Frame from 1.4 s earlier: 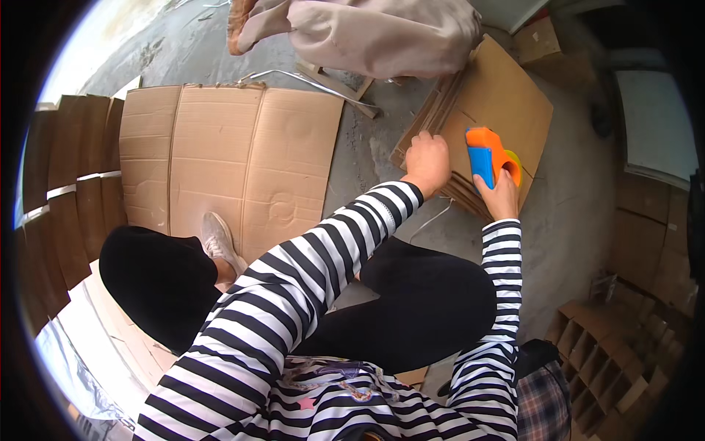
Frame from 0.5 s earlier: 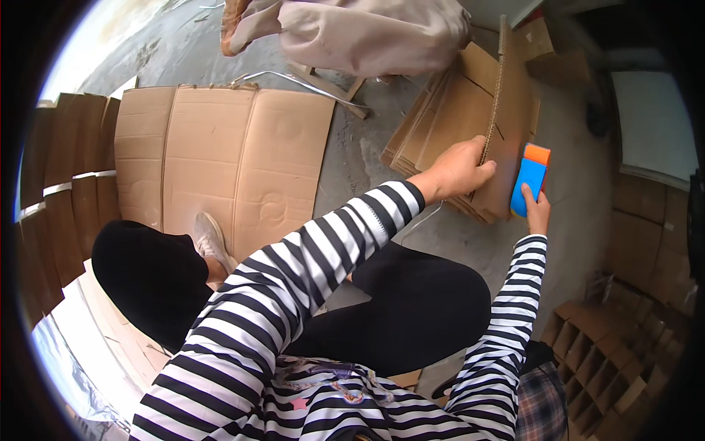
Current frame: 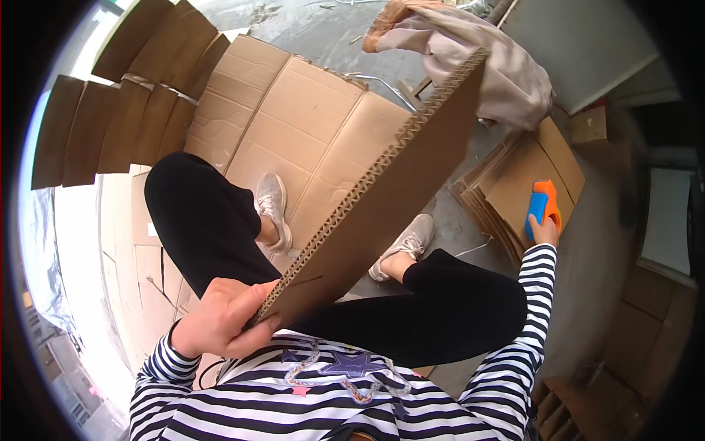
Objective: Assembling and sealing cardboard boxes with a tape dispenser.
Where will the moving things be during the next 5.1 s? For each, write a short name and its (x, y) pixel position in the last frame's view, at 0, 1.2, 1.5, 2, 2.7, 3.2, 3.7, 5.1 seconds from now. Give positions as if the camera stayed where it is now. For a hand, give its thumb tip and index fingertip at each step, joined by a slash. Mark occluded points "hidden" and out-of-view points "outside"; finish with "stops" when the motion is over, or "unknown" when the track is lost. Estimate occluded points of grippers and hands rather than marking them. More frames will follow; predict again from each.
small brown cardboard box: (386, 204) (333, 169) (358, 145) (358, 140) (343, 152) (342, 151) (342, 162) (341, 155)
left hand: (275, 319)/(294, 289) (305, 151)/(290, 118) (283, 151)/(285, 110) (300, 148)/(306, 112) (315, 190)/(314, 146) (317, 182)/(314, 143) (319, 184)/(329, 130) (319, 194)/(291, 155)
right hand: (531, 215)/(544, 221) (345, 169)/(347, 140) (402, 104)/(412, 102) (412, 107)/(427, 96) (392, 146)/(390, 122) (390, 150)/(394, 140) (376, 180)/(373, 133) (389, 135)/(396, 96)

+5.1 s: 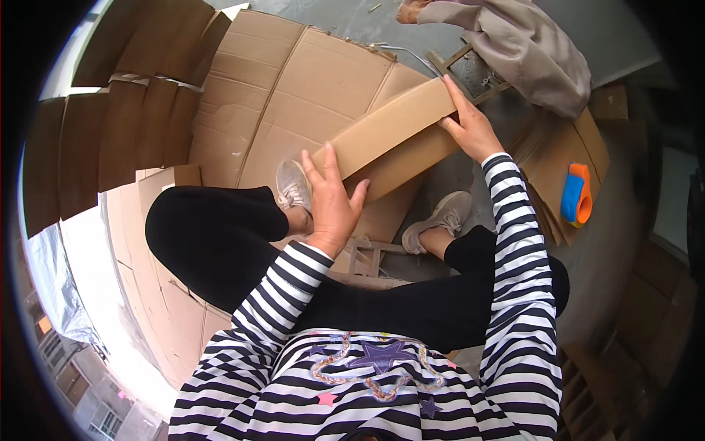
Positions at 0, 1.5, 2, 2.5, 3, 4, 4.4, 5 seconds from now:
blue and orange tape dispenser: (576, 195) (576, 195) (576, 195) (568, 185) (572, 182) (407, 120) stops
small brown cardboard box: (388, 141) (393, 171) (378, 169) (376, 169) (402, 160) (415, 186) stops
left hand: (369, 185)/(335, 144) (385, 248)/(401, 209) (402, 216)/(402, 171) (399, 210)/(399, 167) (412, 208)/(411, 165) (360, 99)/(383, 105) (375, 95)/(388, 109) (383, 96)/(394, 110)
right hand: (439, 120)/(445, 78) (406, 119)/(409, 98) (389, 127)/(402, 95) (564, 184)/(576, 194) (575, 189)/(571, 193) (422, 126)/(428, 124) (429, 129)/(434, 119) (426, 130)/(432, 126)

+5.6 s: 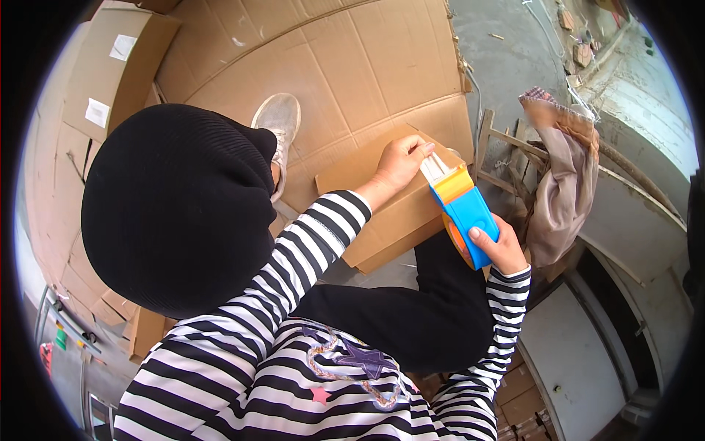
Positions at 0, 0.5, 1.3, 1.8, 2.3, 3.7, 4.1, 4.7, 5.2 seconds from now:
blue and orange tape dispenser: (465, 215) (465, 221) (460, 222) (467, 230) (477, 242) (474, 259) (474, 256) (463, 248) (454, 233)
small brown cardboard box: (391, 201) (393, 201) (386, 202) (383, 189) (383, 190) (393, 192) (394, 200) (386, 193) (388, 194)
left hand: (430, 145)/(427, 155) (429, 154)/(417, 156) (419, 181)/(410, 155) (366, 278)/(400, 250) (353, 267)/(397, 256) (380, 258)/(398, 248) (414, 239)/(447, 200) (407, 228)/(439, 185) (402, 228)/(440, 187)
right hand: (472, 229)/(471, 226) (469, 237)/(472, 237) (465, 227)/(466, 227) (455, 213)/(455, 213) (455, 215)/(455, 206) (463, 249)/(457, 246) (460, 240)/(457, 238) (443, 239)/(441, 231) (433, 219)/(432, 219)

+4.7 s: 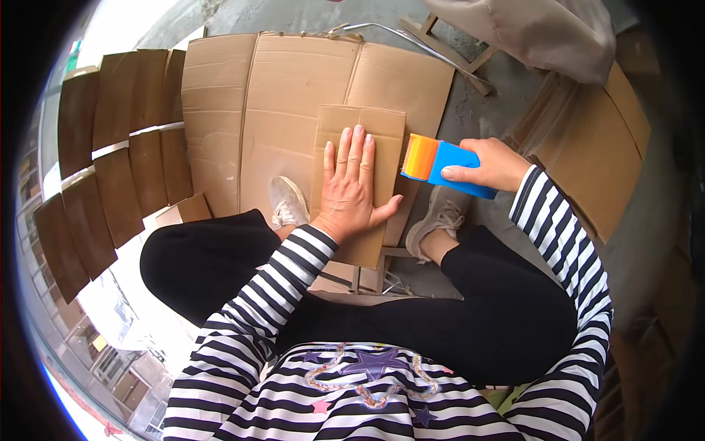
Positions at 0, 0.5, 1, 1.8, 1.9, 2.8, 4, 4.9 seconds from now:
blue and orange tape dispenser: (446, 166) (448, 159) (457, 126) (457, 99) (462, 108) (350, 228) (386, 223) (391, 226)
small brown cardboard box: (355, 184) (351, 184) (355, 183) (382, 181) (377, 177) (325, 216) (391, 167) (376, 174)
left hand: (397, 196)/(366, 136) (394, 200)/(365, 138) (398, 193)/(371, 133) (363, 135)/(357, 121) (360, 133)/(350, 123) (305, 188)/(313, 189) (354, 184)/(354, 180) (347, 201)/(340, 185)
right hand: (446, 174)/(465, 164) (436, 162)/(466, 160) (441, 138)/(464, 132) (436, 107)/(455, 120) (445, 113)/(461, 125) (345, 248)/(384, 231) (375, 230)/(422, 223) (378, 233)/(427, 225)

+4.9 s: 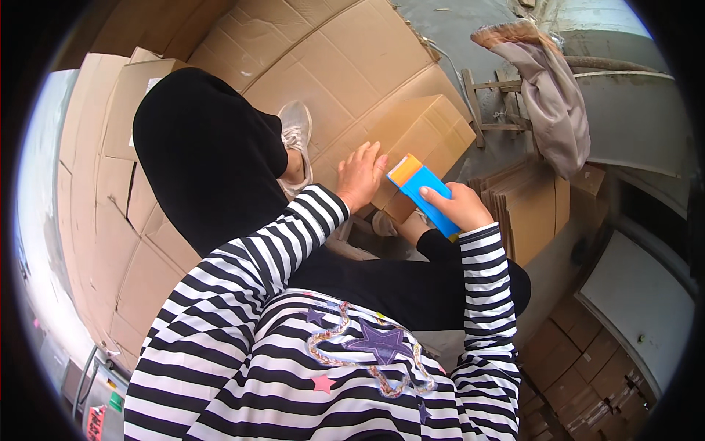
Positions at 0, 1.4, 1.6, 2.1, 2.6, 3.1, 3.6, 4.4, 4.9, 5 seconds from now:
blue and orange tape dispenser: (424, 193) (430, 211) (430, 213) (443, 228) (417, 200) (447, 164) (430, 151) (468, 174) (477, 147) (479, 146)
small brown cardboard box: (416, 152) (404, 150) (400, 147) (399, 147) (401, 145) (404, 148) (381, 149) (395, 144) (395, 150) (396, 150)
left hand: (384, 159)/(373, 144) (384, 212)/(394, 193) (379, 217)/(395, 193) (375, 215)/(401, 192) (379, 218)/(409, 201) (400, 159)/(391, 124) (381, 152)/(369, 146) (377, 92)/(359, 73) (372, 120)/(353, 110) (370, 119)/(351, 107)
right hand: (425, 192)/(443, 204) (435, 214)/(436, 213) (434, 218)/(433, 214) (445, 232)/(443, 221) (415, 196)/(424, 196) (435, 163)/(440, 175) (413, 148)/(423, 158) (460, 170)/(459, 184) (461, 147)/(473, 159) (463, 147)/(476, 158)

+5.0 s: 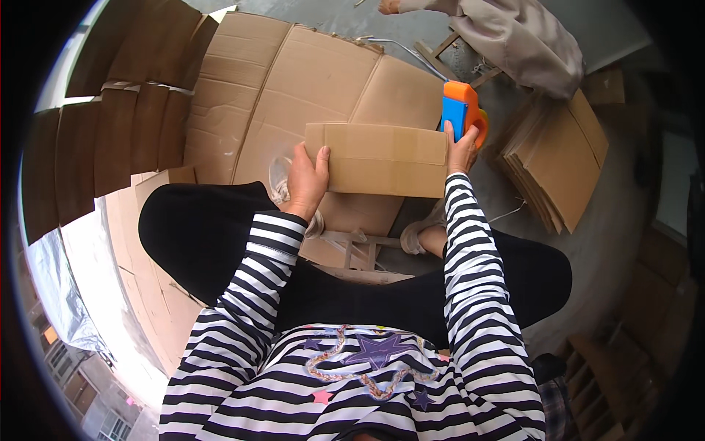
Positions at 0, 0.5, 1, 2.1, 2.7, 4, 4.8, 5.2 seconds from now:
blue and orange tape dispenser: (463, 112) (455, 154) (426, 197) (362, 160) (367, 157) (365, 162) (452, 180) (445, 180)
left hand: (327, 148)/(309, 145) (346, 130)/(341, 108) (340, 188)/(360, 179) (291, 146)/(294, 152) (327, 146)/(329, 154) (337, 137)/(332, 132) (328, 140)/(324, 135) (355, 163)/(314, 134)
right hand: (446, 121)/(468, 126) (454, 185)/(479, 160) (431, 238)/(450, 200) (359, 159)/(392, 150) (357, 160)/(388, 147) (356, 164)/(393, 158) (446, 183)/(477, 177) (439, 181)/(469, 175)

